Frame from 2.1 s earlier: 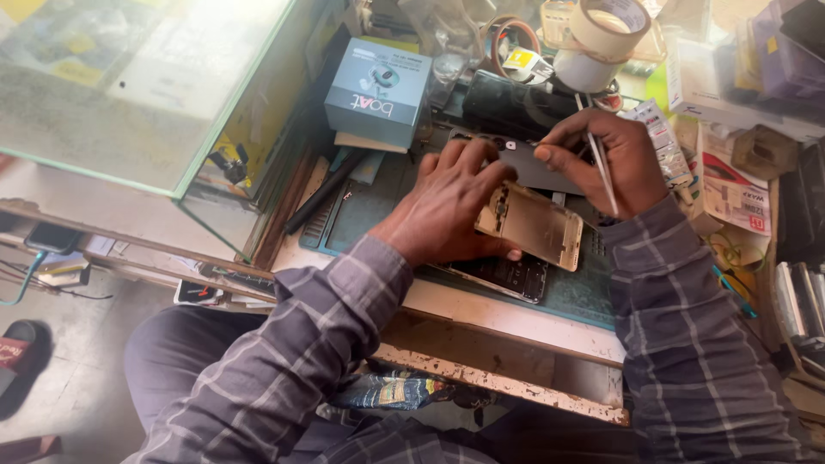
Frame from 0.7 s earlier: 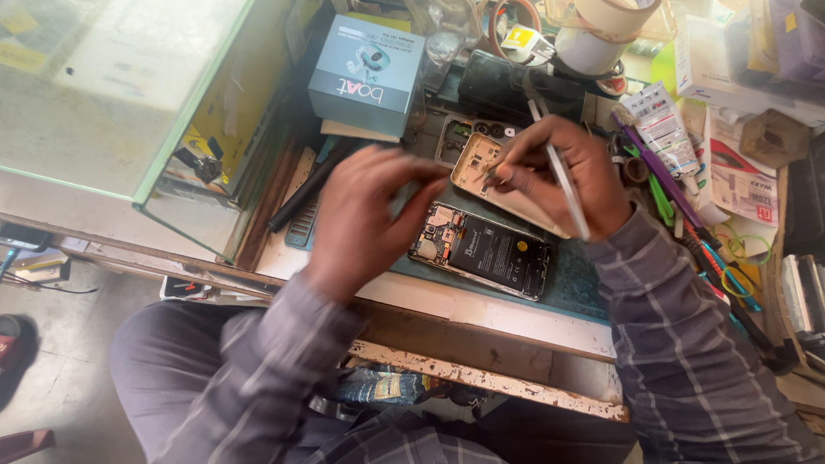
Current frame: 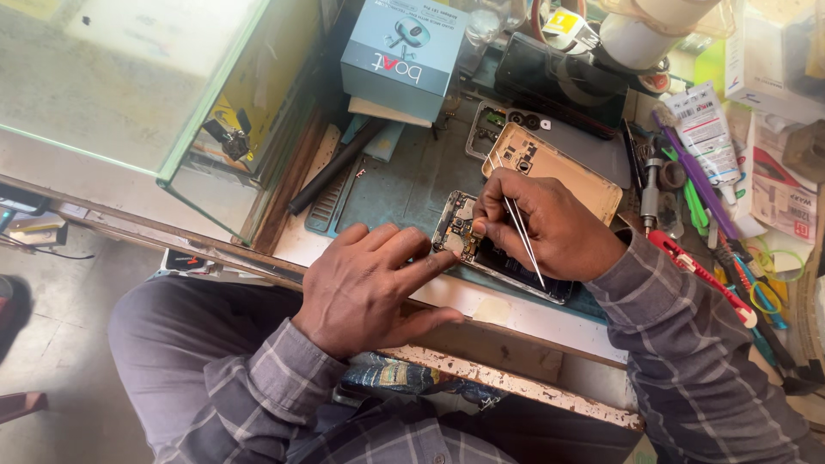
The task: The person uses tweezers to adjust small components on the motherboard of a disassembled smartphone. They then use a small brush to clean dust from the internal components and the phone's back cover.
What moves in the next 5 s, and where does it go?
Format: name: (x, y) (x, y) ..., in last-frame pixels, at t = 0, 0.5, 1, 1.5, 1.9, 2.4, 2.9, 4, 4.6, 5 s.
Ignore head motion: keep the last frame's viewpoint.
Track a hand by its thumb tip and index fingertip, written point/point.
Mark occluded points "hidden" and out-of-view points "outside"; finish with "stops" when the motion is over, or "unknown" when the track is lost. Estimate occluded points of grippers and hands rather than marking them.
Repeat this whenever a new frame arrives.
metal tweezers: (522, 236) (520, 235) (521, 228) (543, 209) (524, 242) (520, 239) (513, 247) (509, 266) (514, 261) (554, 230)
left hand: (459, 317)/(455, 250) (463, 333)/(461, 245) stops
right hand: (479, 230)/(499, 213) (476, 228)/(499, 215) (480, 228)/(496, 218) (504, 201)/(513, 197) (486, 249)/(487, 235) (482, 251)/(498, 240) (483, 248)/(480, 239) (487, 262)/(480, 252) (486, 256)/(482, 251) (501, 215)/(532, 216)

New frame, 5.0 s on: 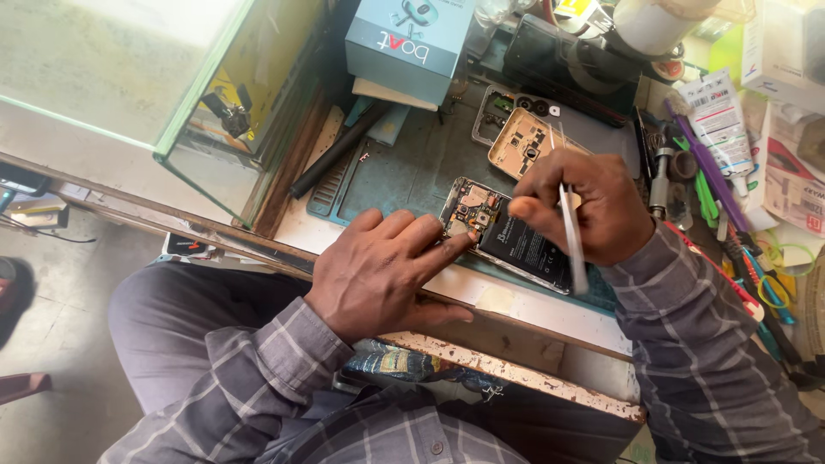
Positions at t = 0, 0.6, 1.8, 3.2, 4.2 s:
metal tweezers: (569, 219) (576, 196) (562, 218) (558, 233) (561, 223)
right hand: (515, 202)/(546, 205) (517, 199)/(511, 179) (513, 234)/(499, 225) (501, 249)/(503, 237) (508, 246)/(504, 235)

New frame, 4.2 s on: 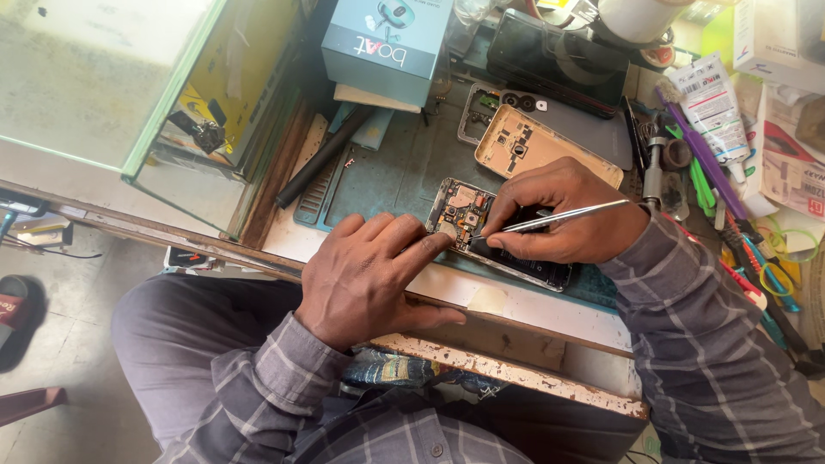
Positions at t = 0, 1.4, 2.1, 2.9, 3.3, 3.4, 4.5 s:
metal tweezers: (552, 219) (543, 223) (534, 210) (526, 207) stops
left hand: (457, 321)/(447, 236) (457, 318)/(433, 251) stops
right hand: (499, 245)/(494, 234) (484, 237)/(485, 222) (498, 210)/(486, 192) (486, 213)/(483, 195) stops

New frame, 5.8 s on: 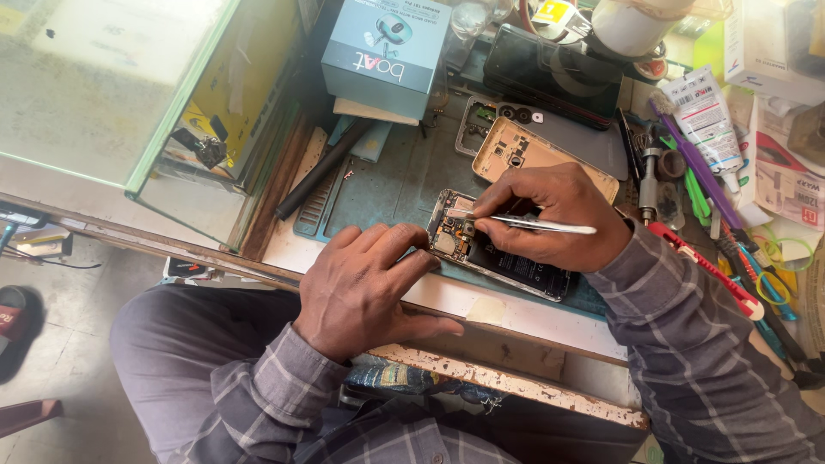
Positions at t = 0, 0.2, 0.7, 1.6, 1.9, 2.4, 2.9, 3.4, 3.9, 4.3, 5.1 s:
metal tweezers: (526, 223) (529, 227) (534, 227) (535, 222) (538, 221) (531, 234) (533, 237) (537, 242) (526, 250) stops
right hand: (482, 229)/(482, 214) (485, 233)/(486, 217) (491, 229)/(491, 215) (491, 230)/(496, 217) (494, 228)/(498, 215) (489, 243)/(491, 226) (490, 246)/(495, 231) (492, 254)/(495, 242) (484, 264)/(485, 246) stops

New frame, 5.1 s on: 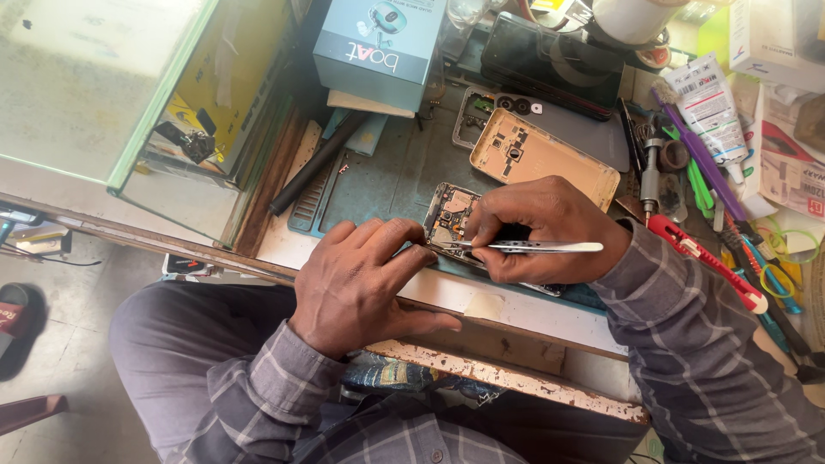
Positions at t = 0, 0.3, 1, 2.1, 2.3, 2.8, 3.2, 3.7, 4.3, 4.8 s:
metal tweezers: (528, 246) (527, 246) (514, 244) (516, 248) (525, 250) (543, 217) (568, 174) (705, 306) (666, 287) (664, 290)
opened smartphone with exposed battery: (496, 240) (496, 240) (499, 240) (498, 241) (497, 242) (501, 242) (495, 242) (514, 269) (513, 258) (518, 254)
left hand: (454, 324)/(428, 258) (455, 326)/(427, 260) (456, 325)/(428, 259) (458, 326)/(430, 259) (456, 325)/(428, 260) (457, 325)/(427, 259) (452, 326)/(426, 262) (470, 289)/(462, 195) (467, 279)/(454, 196) (467, 280)/(454, 192)
right hand: (483, 258)/(480, 239) (482, 258)/(481, 239) (478, 258)/(476, 239) (477, 263)/(476, 246) (482, 263)/(481, 246) (502, 246)/(497, 231) (551, 172)/(537, 152) (666, 300)/(664, 277) (619, 281)/(617, 279) (615, 279)/(612, 278)

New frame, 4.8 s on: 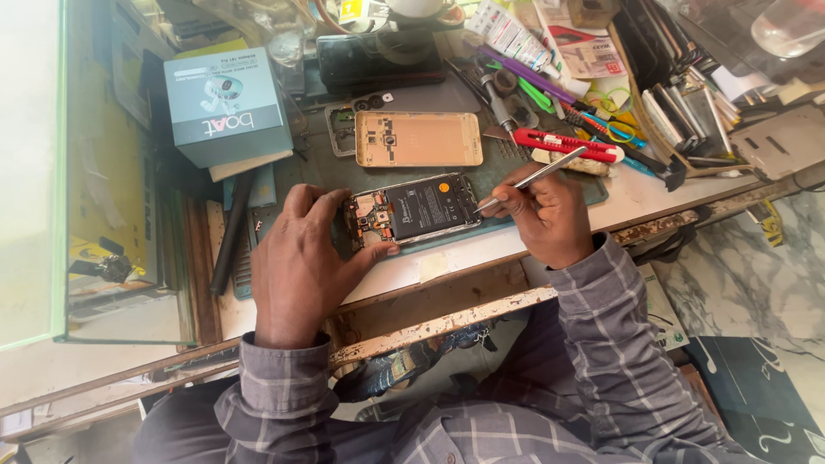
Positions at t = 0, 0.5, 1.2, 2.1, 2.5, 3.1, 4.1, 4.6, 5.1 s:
metal tweezers: (532, 177) (532, 185) (528, 186) (523, 195) (515, 200) (503, 210) (502, 209) (505, 214) (510, 207)
right hand: (498, 190)/(498, 192) (500, 194)/(498, 192) (495, 195)/(494, 194) (492, 204)/(489, 197) (482, 205)/(482, 200) (470, 207)/(470, 191) (474, 209)/(473, 189) (476, 209)/(479, 191) (480, 205)/(482, 185)

